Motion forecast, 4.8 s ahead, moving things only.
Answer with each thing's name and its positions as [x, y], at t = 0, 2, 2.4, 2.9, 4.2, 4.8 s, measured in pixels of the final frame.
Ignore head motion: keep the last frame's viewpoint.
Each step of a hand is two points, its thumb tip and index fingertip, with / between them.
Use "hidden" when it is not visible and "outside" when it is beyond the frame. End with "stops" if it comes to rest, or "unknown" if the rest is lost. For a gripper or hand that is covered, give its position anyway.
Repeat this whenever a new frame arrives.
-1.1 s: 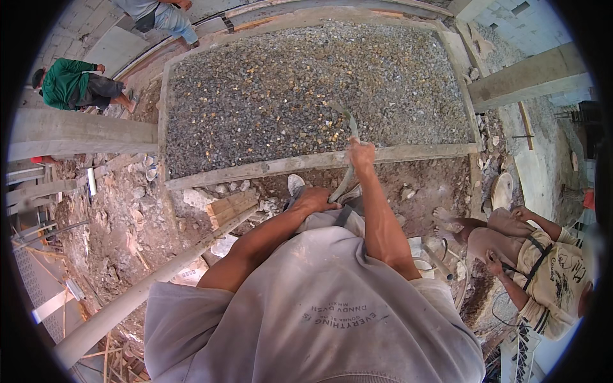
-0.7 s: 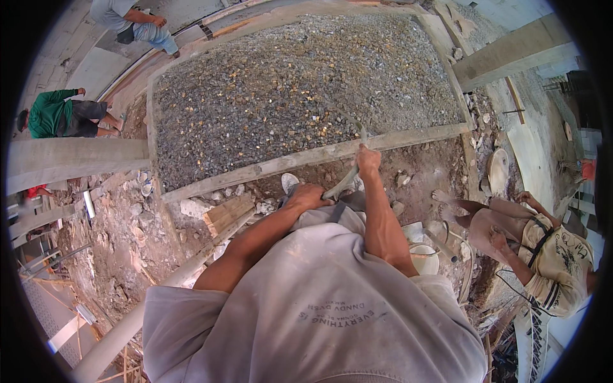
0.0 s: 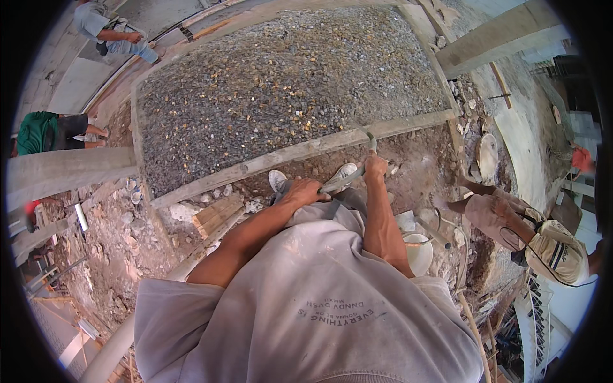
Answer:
green water hose: [353, 175] [339, 159] [330, 156] [333, 154] [330, 156] [332, 159]
left hand: [328, 200]/[319, 191] [320, 189]/[312, 177] [314, 192]/[302, 185] [316, 188]/[307, 177] [307, 181]/[302, 171] [312, 190]/[306, 180]
right hand: [369, 149]/[364, 159] [352, 122]/[346, 134] [337, 123]/[332, 136] [343, 118]/[335, 131] [347, 123]/[337, 136] [343, 120]/[334, 133]

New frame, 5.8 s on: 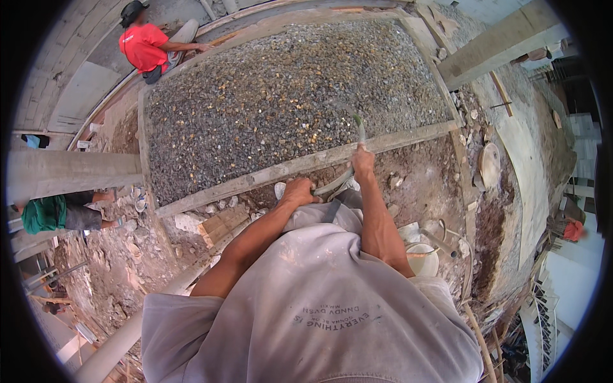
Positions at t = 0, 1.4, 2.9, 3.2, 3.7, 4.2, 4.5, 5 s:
green water hose: [347, 174] [350, 177] [362, 178] [365, 175] [378, 171] [387, 170] [392, 170] [386, 171]
left hand: [319, 203]/[310, 193] [319, 202]/[315, 191] [329, 194]/[324, 184] [331, 190]/[326, 181] [342, 186]/[337, 175] [349, 184]/[345, 174] [353, 184]/[350, 175] [349, 184]/[345, 176]
right hand: [359, 142]/[352, 150] [362, 148]/[356, 156] [384, 161]/[376, 164] [389, 157]/[380, 161] [406, 153]/[395, 156] [417, 152]/[407, 154] [422, 152]/[412, 155] [416, 153]/[405, 157]

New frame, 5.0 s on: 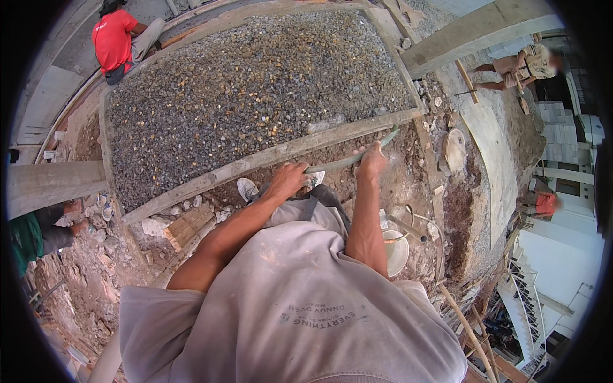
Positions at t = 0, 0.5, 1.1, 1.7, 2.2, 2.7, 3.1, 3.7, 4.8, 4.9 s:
green water hose: [349, 161] [339, 160] [331, 161] [354, 160] [377, 162] [386, 164] [389, 169] [386, 169] [412, 158] [413, 156]
left hand: [310, 176]/[306, 168] [300, 177]/[296, 169] [290, 178]/[288, 170] [314, 176]/[310, 166] [335, 174]/[333, 165] [345, 176]/[341, 168] [342, 180]/[340, 166] [285, 201]/[280, 199] [368, 172]/[366, 164] [369, 171]/[367, 162]
right hand: [379, 141]/[367, 146] [366, 141]/[355, 146] [356, 143]/[347, 146] [387, 141]/[376, 144] [413, 143]/[402, 145] [421, 145]/[411, 147] [429, 149]/[417, 151] [429, 149]/[419, 150] [445, 132]/[437, 135] [447, 131]/[438, 133]

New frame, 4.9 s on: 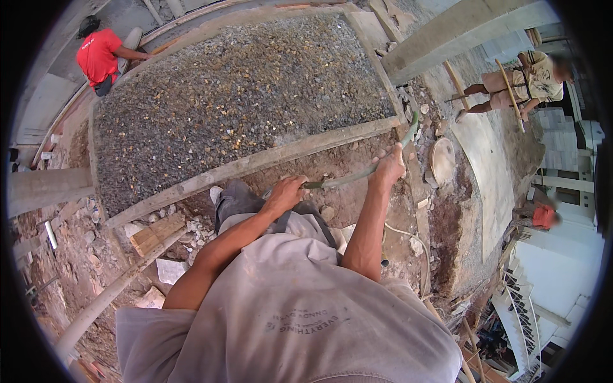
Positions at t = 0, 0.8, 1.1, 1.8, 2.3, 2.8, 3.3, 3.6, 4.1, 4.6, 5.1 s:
green water hose: [356, 175] [347, 169] [345, 171] [343, 182] [350, 181] [349, 179] [348, 179] [349, 184] [343, 188] [334, 190] [327, 190]
left hand: [307, 193]/[306, 182] [298, 186]/[299, 175] [297, 186]/[299, 175] [291, 192]/[292, 181] [296, 189]/[297, 177] [296, 188]/[298, 177] [296, 187]/[297, 177] [295, 189]/[296, 179] [288, 190]/[291, 182] [281, 192]/[284, 181] [273, 191]/[277, 182]
right hand: [399, 145]/[389, 147] [393, 135]/[383, 135] [393, 137]/[383, 137] [391, 152]/[378, 155] [398, 153]/[385, 157] [398, 148]/[384, 151] [398, 149]/[384, 152] [398, 157]/[385, 160] [390, 164]/[378, 167] [381, 164]/[369, 167] [371, 165]/[360, 169]

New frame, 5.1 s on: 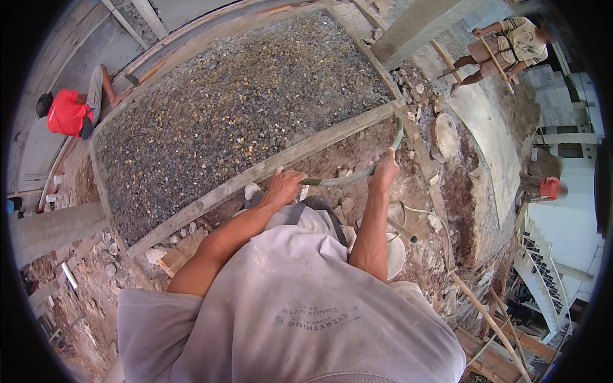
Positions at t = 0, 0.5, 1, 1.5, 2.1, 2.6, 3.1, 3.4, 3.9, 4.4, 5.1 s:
green water hose: [354, 177] [346, 177] [337, 175] [330, 172] [340, 163] [349, 158] [354, 156] [354, 155] [355, 156] [356, 155] [355, 150]
left hand: [302, 188]/[304, 179] [295, 188]/[297, 179] [285, 189]/[286, 179] [280, 188]/[279, 181] [290, 184]/[290, 174] [297, 182]/[295, 171] [299, 180]/[300, 170] [300, 178]/[301, 170] stops
right hand: [391, 148]/[381, 152] [382, 149]/[374, 152] [368, 150]/[359, 153] [358, 145]/[350, 148] [371, 132]/[360, 137] [381, 126]/[369, 133] [387, 123]/[374, 130] [386, 123]/[375, 129] [388, 125]/[377, 131] [390, 124]/[378, 130] [389, 115]/[377, 122]

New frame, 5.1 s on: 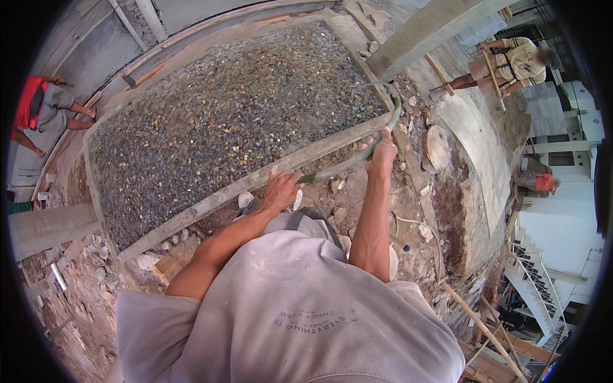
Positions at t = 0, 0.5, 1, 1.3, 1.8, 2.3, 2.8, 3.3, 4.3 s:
green water hose: [353, 161] [357, 156] [359, 152] [354, 153] [358, 154] [362, 158] [360, 163] [363, 170] [355, 180]
right hand: [387, 128]/[375, 135] [393, 122]/[381, 127] [392, 115]/[384, 120] [392, 114]/[379, 120] [394, 118]/[381, 124] [397, 125]/[386, 129] [399, 133]/[387, 136] [403, 142]/[393, 145] [391, 150]/[380, 154]

